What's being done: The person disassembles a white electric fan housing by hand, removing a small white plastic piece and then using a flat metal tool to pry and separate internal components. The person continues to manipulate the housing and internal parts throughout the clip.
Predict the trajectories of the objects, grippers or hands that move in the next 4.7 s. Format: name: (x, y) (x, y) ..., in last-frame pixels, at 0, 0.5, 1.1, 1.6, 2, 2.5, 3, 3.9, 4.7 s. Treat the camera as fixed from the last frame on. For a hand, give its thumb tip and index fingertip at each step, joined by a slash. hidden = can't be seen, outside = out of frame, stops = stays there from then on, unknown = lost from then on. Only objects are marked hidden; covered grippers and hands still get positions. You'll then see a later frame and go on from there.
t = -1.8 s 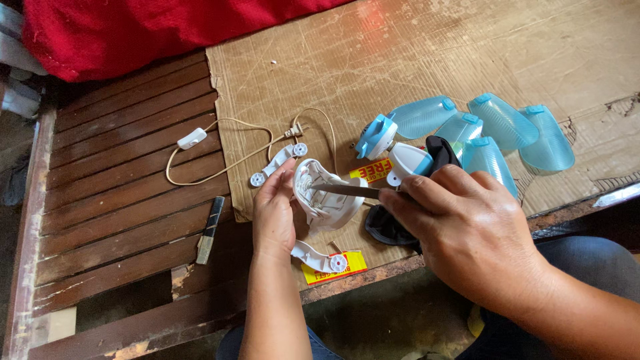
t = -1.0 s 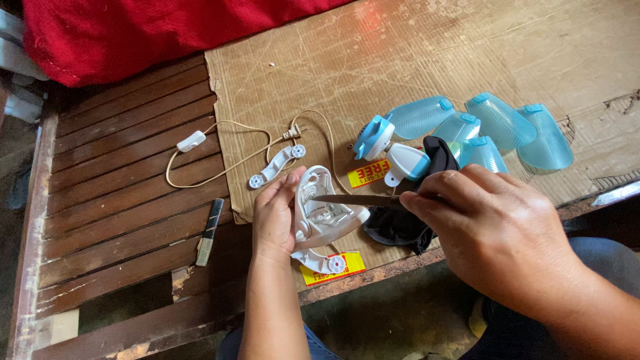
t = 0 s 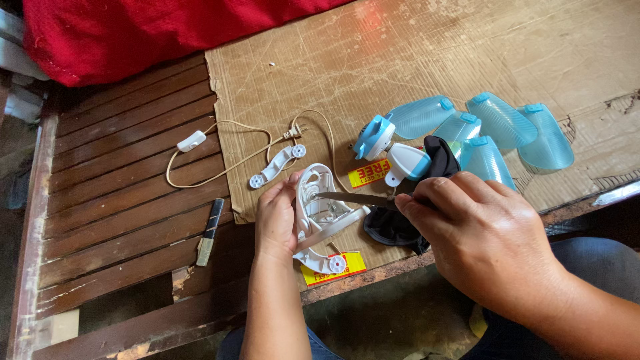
white plastic fan clamp base: (326, 208) (325, 207) (323, 208) (324, 204) (323, 202) (321, 193) (324, 204) stops
left hand: (293, 176)/(307, 173) (292, 177)/(305, 175) (295, 173)/(306, 172) (288, 170)/(293, 162) (282, 175)/(287, 162) (271, 176)/(272, 157) (287, 172)/(293, 167) (289, 174)/(302, 176) (294, 175)/(307, 180)
right hand: (433, 229)/(402, 201) (413, 233)/(397, 207) (415, 245)/(391, 211) (404, 233)/(395, 205) (405, 224)/(396, 196) (402, 215)/(393, 194) (409, 224)/(399, 198) (417, 211)/(408, 208) (411, 226)/(397, 211)

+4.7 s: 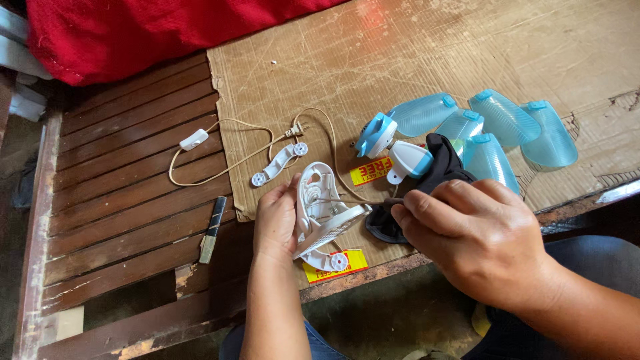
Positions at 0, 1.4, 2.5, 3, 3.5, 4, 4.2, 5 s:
white plastic fan clamp base: (326, 210) (326, 205) (316, 199) (326, 208) (329, 206) (329, 202) stops
metal knife with dark handle: (368, 203) (365, 202) (379, 186) (372, 198) (369, 200) (368, 198) (370, 196) (360, 201)
left hand: (296, 175)/(309, 180) (292, 170)/(300, 168) (279, 174)/(289, 173) (290, 175)/(302, 175) (292, 174)/(303, 172) (288, 174)/(293, 166) stops
right hand: (413, 227)/(399, 213) (420, 229)/(397, 208) (436, 208)/(422, 191) (441, 220)/(409, 199) (434, 228)/(405, 201) (430, 226)/(402, 203) (423, 228)/(399, 201) (405, 236)/(389, 209)

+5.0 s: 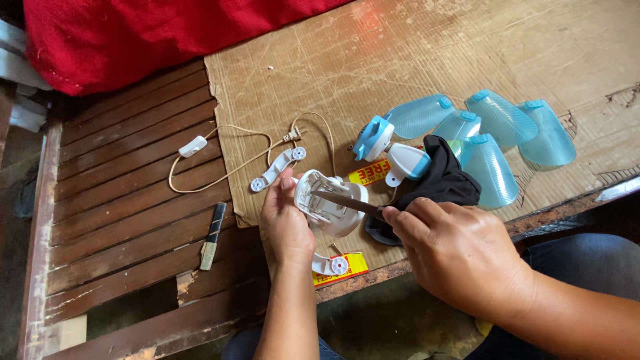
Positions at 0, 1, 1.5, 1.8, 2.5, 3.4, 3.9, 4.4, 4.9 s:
white plastic fan clamp base: (329, 202) (326, 200) (323, 198) (327, 197) (333, 198) (334, 198) (336, 201) (339, 193) (340, 195)
metal knife with dark handle: (358, 205) (359, 203) (356, 210) (358, 209) (363, 204) (363, 203) (366, 202) (372, 197) (373, 198)
left hand: (286, 178)/(290, 169) (285, 179)/(287, 170) (281, 178)/(286, 169) (285, 178)/(289, 170) (291, 179)/(290, 168) (292, 185)/(295, 181) (294, 188)/(292, 174) (295, 183)/(295, 171) (281, 181)/(296, 179)
right hand: (403, 239)/(387, 212) (407, 234)/(386, 207) (390, 256)/(384, 238) (400, 249)/(387, 233) (398, 228)/(399, 220) (407, 232)/(398, 219) (413, 225)/(404, 214) (417, 223)/(405, 213) (418, 220)/(408, 211)

